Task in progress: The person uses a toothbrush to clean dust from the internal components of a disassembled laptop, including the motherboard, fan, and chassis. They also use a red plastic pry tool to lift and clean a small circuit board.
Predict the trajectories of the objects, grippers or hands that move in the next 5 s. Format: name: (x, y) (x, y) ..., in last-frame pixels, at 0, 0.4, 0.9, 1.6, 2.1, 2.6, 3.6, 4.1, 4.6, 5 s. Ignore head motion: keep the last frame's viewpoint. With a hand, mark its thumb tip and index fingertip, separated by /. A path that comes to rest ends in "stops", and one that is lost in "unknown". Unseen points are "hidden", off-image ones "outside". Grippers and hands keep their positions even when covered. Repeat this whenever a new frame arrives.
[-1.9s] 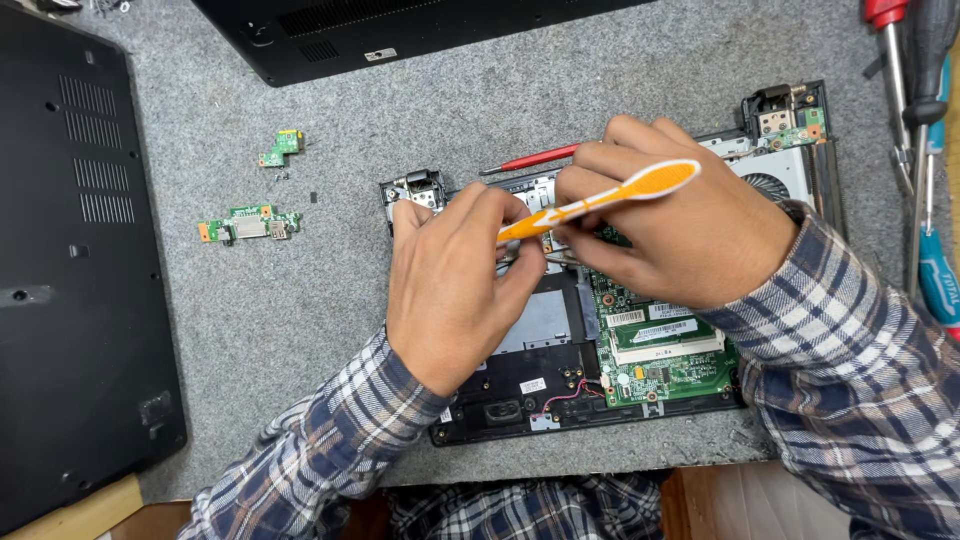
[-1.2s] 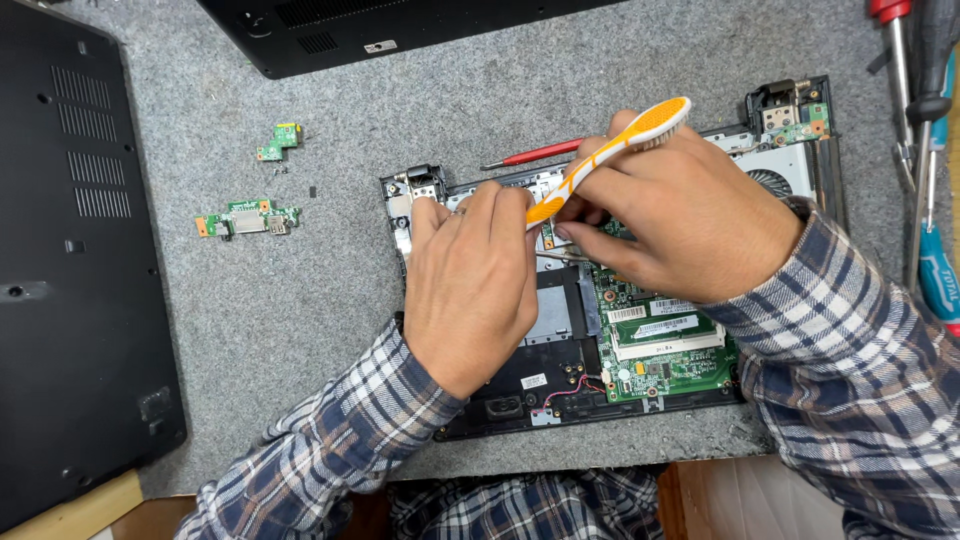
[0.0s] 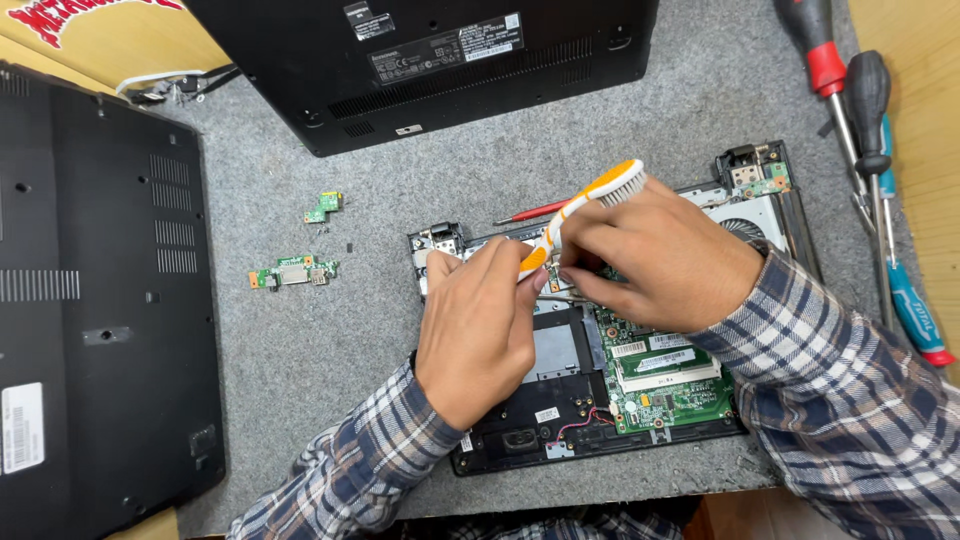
orange and white toothbrush: (558, 222) (419, 230) (383, 237) (379, 136) (311, 161) (295, 148) (440, 173) (429, 153) (425, 148) (427, 166)
thin grey and black antenna wires: hidden hidden (480, 270) (488, 203) (473, 178) (473, 170) (529, 132) (524, 122) (538, 136) (563, 148)
left hand: (534, 278)/(528, 285) (425, 304)/(419, 313) (385, 318)/(371, 326) (423, 194)/(428, 199) (352, 211)/(371, 204) (340, 203)/(356, 207) (437, 210)/(426, 234) (441, 205)/(423, 237) (447, 208)/(438, 229) (437, 226)/(428, 233)
right hand: (566, 276)/(580, 264) (546, 291)/(552, 276) (533, 292)/(534, 282) (520, 315)/(486, 286) (463, 271)/(448, 191) (471, 196)/(490, 207) (538, 99)/(522, 100) (537, 104)/(528, 100) (546, 101)/(543, 116) (574, 128)/(592, 130)

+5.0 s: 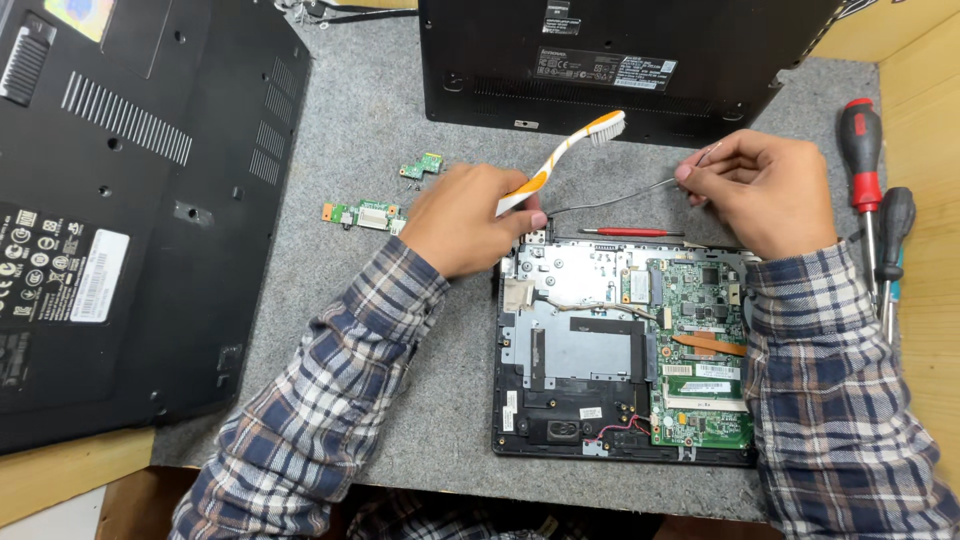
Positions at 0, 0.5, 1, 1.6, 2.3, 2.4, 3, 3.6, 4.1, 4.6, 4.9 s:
orange and white toothbrush: (550, 162) (544, 151) (542, 143) (492, 250) (464, 264) (460, 267) (491, 283) (474, 262) (491, 270) (468, 281) (495, 326)
thin grey and black antenna wires: (653, 187) (663, 206) (648, 216) (611, 272) (582, 272) stops
wrapped display cable with white connector: (574, 307) (574, 307) (574, 307) (574, 307) (574, 307) (567, 307) (582, 265) (589, 257) (594, 247) stops
left hand: (539, 217)/(525, 221) (537, 217)/(531, 218) (541, 184)/(503, 203) (459, 255)/(466, 247) (399, 275)/(427, 276) (409, 274)/(415, 275) (432, 287)/(451, 287) (418, 264)/(437, 259) (443, 279)/(455, 276) (432, 277)/(431, 283) (432, 322)/(451, 325)
right hand: (676, 173)/(694, 179) (728, 178)/(718, 182) (697, 189)/(689, 187) (679, 199)/(640, 217) (571, 313)/(568, 281) (571, 324)/(570, 291) (583, 280)/(589, 258) (593, 269)/(603, 262) (598, 257)/(599, 245) stops

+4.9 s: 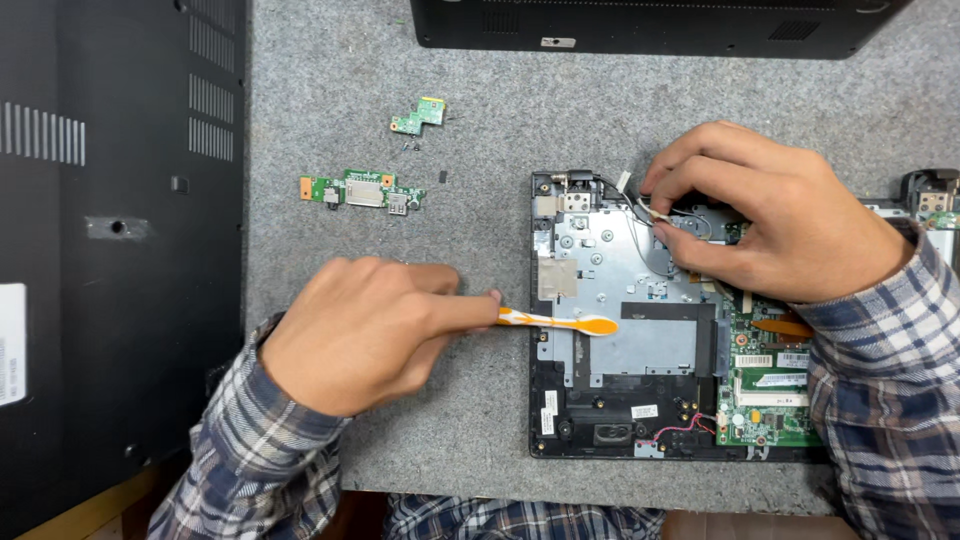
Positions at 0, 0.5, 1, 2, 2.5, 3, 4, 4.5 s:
orange and white toothbrush: (528, 320) (520, 310) (465, 252) (480, 211) (487, 202) (449, 195) (515, 243) (466, 239)
left hand: (451, 320)/(474, 320) (430, 314)/(470, 307) (395, 259)/(418, 256) (421, 231)/(433, 226) (438, 213)/(434, 212) (400, 213)/(404, 210) (459, 262)/(468, 252) (416, 247)/(420, 239)

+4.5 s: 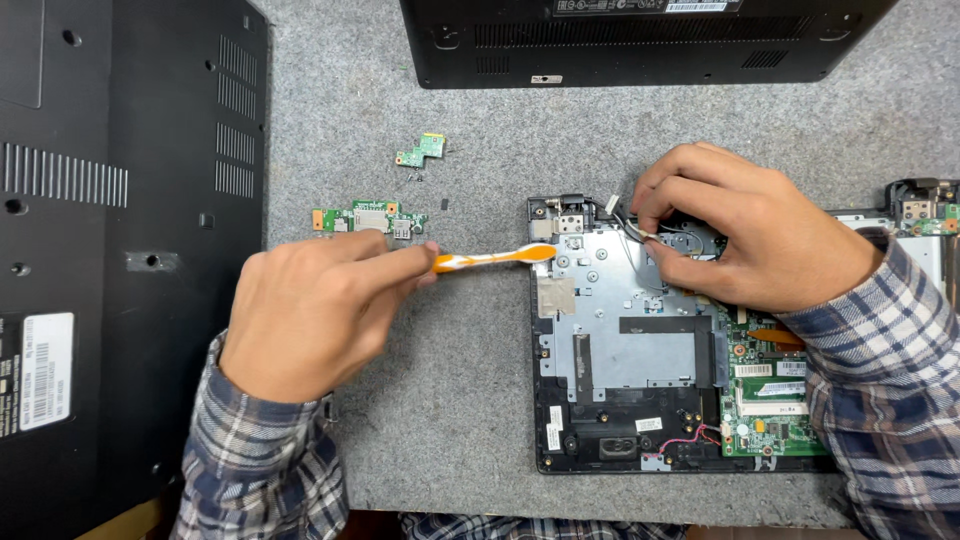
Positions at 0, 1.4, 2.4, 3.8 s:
orange and white toothbrush: (468, 261) (462, 331) (552, 393) (527, 407)
left hand: (422, 270)/(426, 263) (417, 323)/(421, 325) (478, 366)/(508, 374) (489, 403)/(481, 405)

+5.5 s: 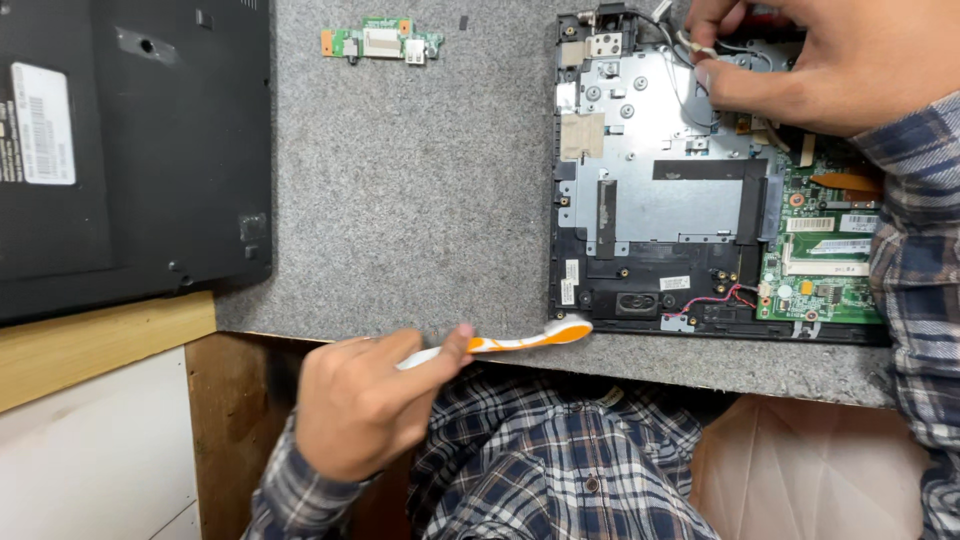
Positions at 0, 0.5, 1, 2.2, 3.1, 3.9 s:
orange and white toothbrush: (492, 345) (515, 340) (488, 337) (565, 343) (664, 356) (590, 350)
left hand: (446, 356)/(471, 332) (455, 346)/(482, 324) (427, 340)/(473, 316) (499, 353)/(532, 337) (577, 394)/(637, 350) (509, 391)/(551, 341)

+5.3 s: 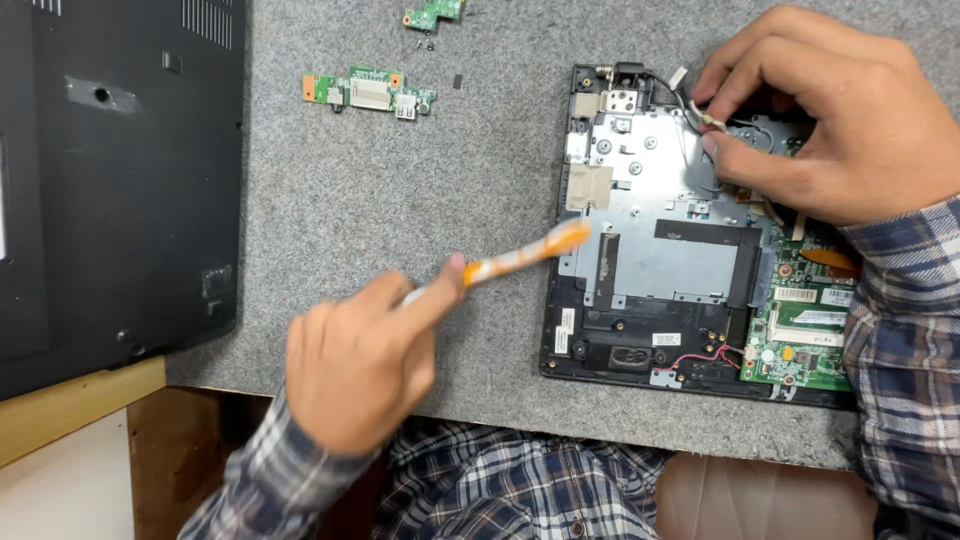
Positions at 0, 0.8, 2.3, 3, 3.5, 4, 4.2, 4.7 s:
orange and white toothbrush: (495, 267) (520, 195) (521, 169) (504, 149) (496, 270) (557, 122) (649, 197) (644, 162)
wrapped display cable with white connector: (705, 117) (716, 118) (716, 117) (717, 111) (720, 116) (728, 120) (716, 157) (706, 157)
left hand: (426, 301)/(459, 265) (450, 243)/(477, 205) (452, 195)/(474, 173) (447, 197)/(467, 183) (448, 251)/(473, 233) (495, 126)/(520, 118) (605, 172)/(619, 167) (589, 155)/(603, 141)
right hand: (719, 136)/(728, 121) (715, 137)/(733, 121) (712, 140)/(723, 124) (718, 137)/(725, 122) (715, 137)/(723, 125) (724, 136)/(734, 120) (723, 191)/(733, 139) (758, 213)/(756, 171)

